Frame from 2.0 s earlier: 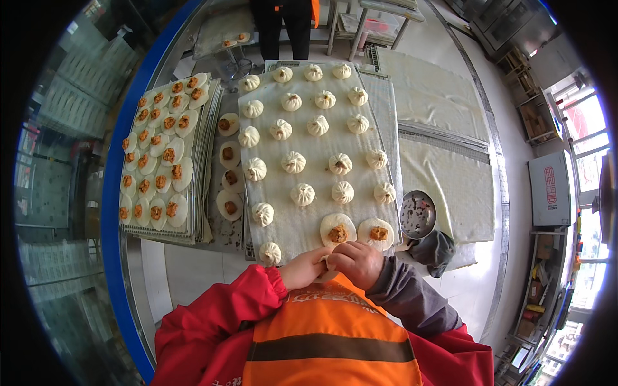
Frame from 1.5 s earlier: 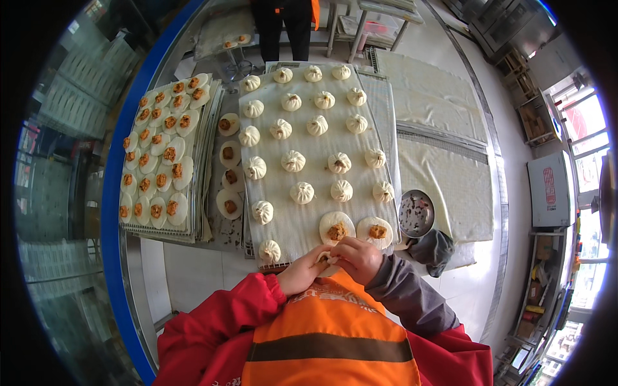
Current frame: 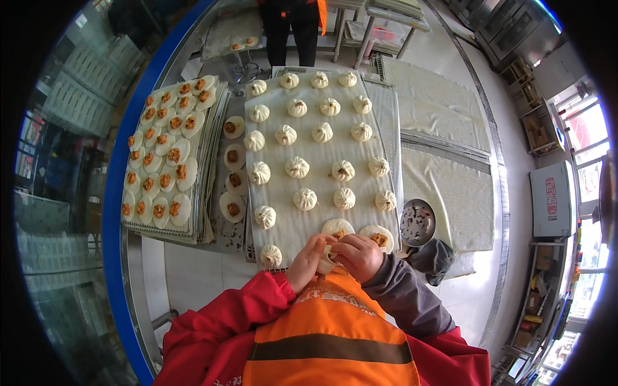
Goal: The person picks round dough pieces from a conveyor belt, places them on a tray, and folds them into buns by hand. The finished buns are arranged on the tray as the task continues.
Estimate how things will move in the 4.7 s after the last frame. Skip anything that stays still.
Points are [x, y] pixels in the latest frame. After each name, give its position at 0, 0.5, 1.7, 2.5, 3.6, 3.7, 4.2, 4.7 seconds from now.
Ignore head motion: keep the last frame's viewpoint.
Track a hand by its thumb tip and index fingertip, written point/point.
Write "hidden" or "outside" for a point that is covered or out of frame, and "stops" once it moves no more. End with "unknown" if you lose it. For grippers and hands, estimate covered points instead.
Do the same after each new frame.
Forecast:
white filled dough bun: [327, 259] [322, 262] [355, 258] [370, 264] [317, 261] [310, 265] [301, 252] hidden
left hand: [320, 236]/[333, 242] [316, 236]/[333, 252] [342, 237]/[352, 248] [362, 239]/[370, 255] [297, 239]/[323, 242] [287, 241]/[314, 237] [259, 232]/[270, 226] [339, 248]/[330, 223]
right hand: [337, 260]/[335, 251] [334, 262]/[332, 257] [351, 268]/[355, 258] [401, 250]/[401, 248] [322, 273]/[321, 245] [315, 282]/[305, 250] [304, 259]/[296, 242] [353, 239]/[354, 226]

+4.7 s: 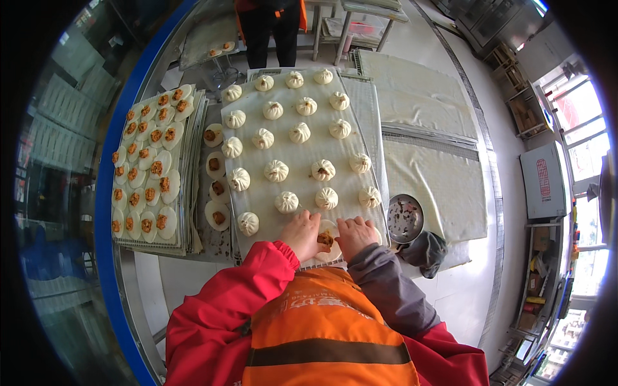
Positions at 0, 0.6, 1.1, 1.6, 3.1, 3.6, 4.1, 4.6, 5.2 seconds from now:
dough round with orange filling: [326, 239] [332, 252] [325, 268] [327, 265] [325, 265] [324, 270] [335, 256] [329, 258] [328, 258]
left hand: [326, 249]/[316, 224] [332, 259]/[333, 238] [332, 267]/[328, 255] [332, 257]/[334, 252] [325, 258]/[331, 246] [326, 266]/[335, 256] [332, 257]/[338, 243] [327, 258]/[339, 251] [323, 259]/[332, 248]
right hand: [340, 238]/[340, 225] [343, 242]/[343, 236] [342, 261]/[342, 257] [340, 258]/[338, 249] [337, 259]/[338, 253] [334, 268]/[333, 262] [341, 254]/[342, 250] [337, 256]/[335, 253] [333, 261]/[331, 253]

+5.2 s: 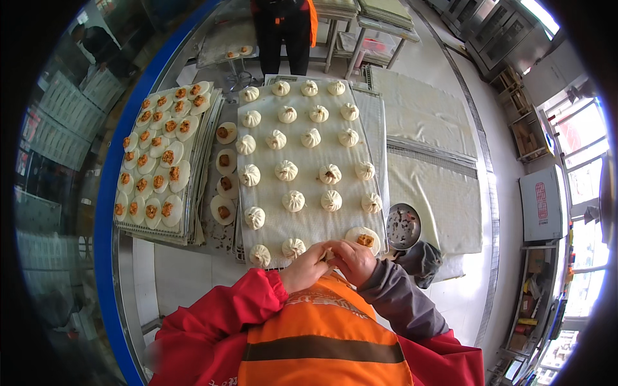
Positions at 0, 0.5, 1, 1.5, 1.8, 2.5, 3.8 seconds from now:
dough round with orange filling: [329, 256] [330, 255] [330, 255] [328, 258] [325, 260] [338, 256] [358, 259]
left hand: [323, 257]/[333, 248] [322, 229]/[337, 243] [324, 234]/[334, 239] [322, 236]/[335, 252] [320, 244]/[332, 251] [330, 238]/[338, 248] [346, 238]/[357, 253]
right hand: [334, 259]/[333, 250] [339, 256]/[337, 251] [337, 257]/[339, 253] [337, 257]/[337, 253] [336, 259]/[335, 257] [338, 264]/[342, 256] [389, 253]/[389, 250]

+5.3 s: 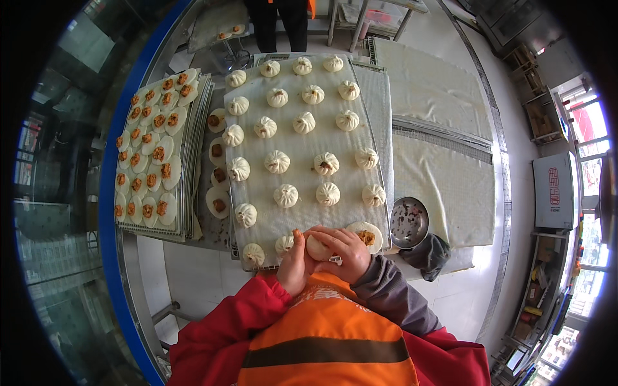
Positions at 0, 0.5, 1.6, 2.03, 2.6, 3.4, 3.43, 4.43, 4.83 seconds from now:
dough round with orange filling: [365, 237] [365, 237] [378, 257] [374, 263] [368, 262] [362, 272] [361, 273] [348, 269] [354, 268]
left hand: [295, 232]/[320, 228] [290, 230]/[297, 220] [378, 255]/[381, 255] [368, 257]/[371, 252] [374, 266]/[366, 249] [365, 265]/[366, 258] [363, 263]/[364, 257] [352, 261]/[356, 258] [354, 263]/[361, 251]
right hand: [320, 260]/[317, 233] [328, 252]/[320, 233] [390, 260]/[384, 254] [387, 257]/[381, 256] [383, 262]/[382, 254] [376, 263]/[376, 256] [376, 262]/[376, 256] [364, 265]/[362, 257] [365, 262]/[362, 258]

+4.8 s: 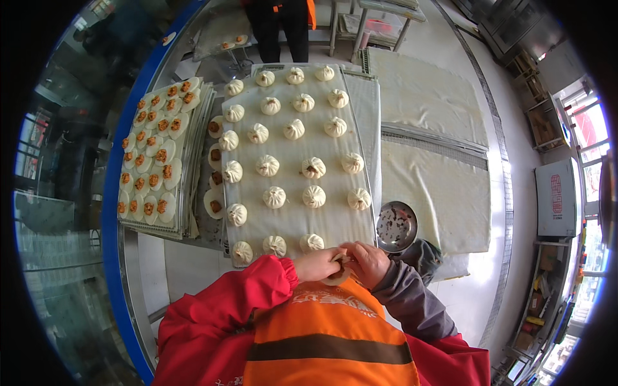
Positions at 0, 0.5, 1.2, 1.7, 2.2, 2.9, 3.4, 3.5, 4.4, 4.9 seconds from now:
dough round with orange filling: [338, 269] [337, 263] [337, 263] [342, 255] [341, 258] [341, 259] [338, 263] [336, 262] [353, 272] [361, 281]
left hand: [340, 264]/[348, 254] [339, 259]/[348, 255] [338, 264]/[347, 255] [337, 256]/[347, 244] [331, 238]/[345, 241] [338, 238]/[350, 246] [336, 241]/[344, 250] [335, 245]/[343, 245] [353, 252]/[355, 261] [362, 251]/[370, 276]
right hand: [349, 263]/[346, 259] [347, 265]/[345, 258] [347, 263]/[345, 257] [349, 256]/[349, 249] [350, 256]/[348, 249] [351, 259]/[352, 253] [349, 262]/[348, 259] [349, 260]/[348, 259] [360, 274]/[361, 265] [369, 282]/[367, 274]

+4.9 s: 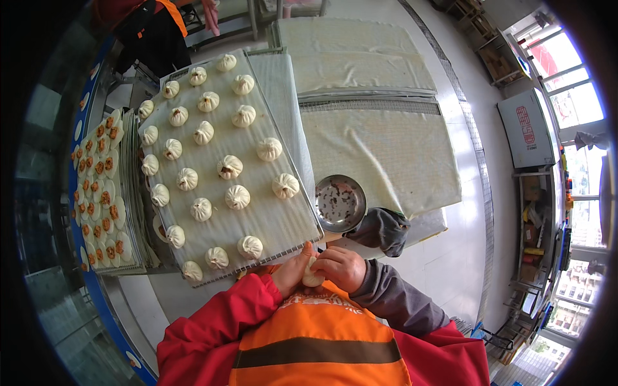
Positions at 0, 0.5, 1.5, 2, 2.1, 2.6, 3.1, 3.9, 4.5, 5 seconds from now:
dough round with orange filling: [313, 273] [314, 269] [307, 260] [307, 270] [308, 271] [305, 267] [300, 259] [306, 272] [299, 228] [299, 228]
left hand: [306, 241]/[324, 264] [300, 243]/[321, 263] [290, 241]/[308, 244] [284, 241]/[316, 254] [286, 242]/[319, 256] [276, 247]/[313, 254] [276, 252]/[302, 249] [274, 257]/[296, 240] [135, 256]/[147, 247] [151, 256]/[160, 252]
right hand: [323, 272]/[316, 265] [352, 229]/[351, 222] [313, 261]/[310, 253] [320, 273]/[308, 261] [319, 274]/[307, 264] [322, 268]/[314, 257] [307, 271]/[304, 261] [305, 283]/[296, 251] [292, 220]/[281, 190] [251, 176]/[230, 165]

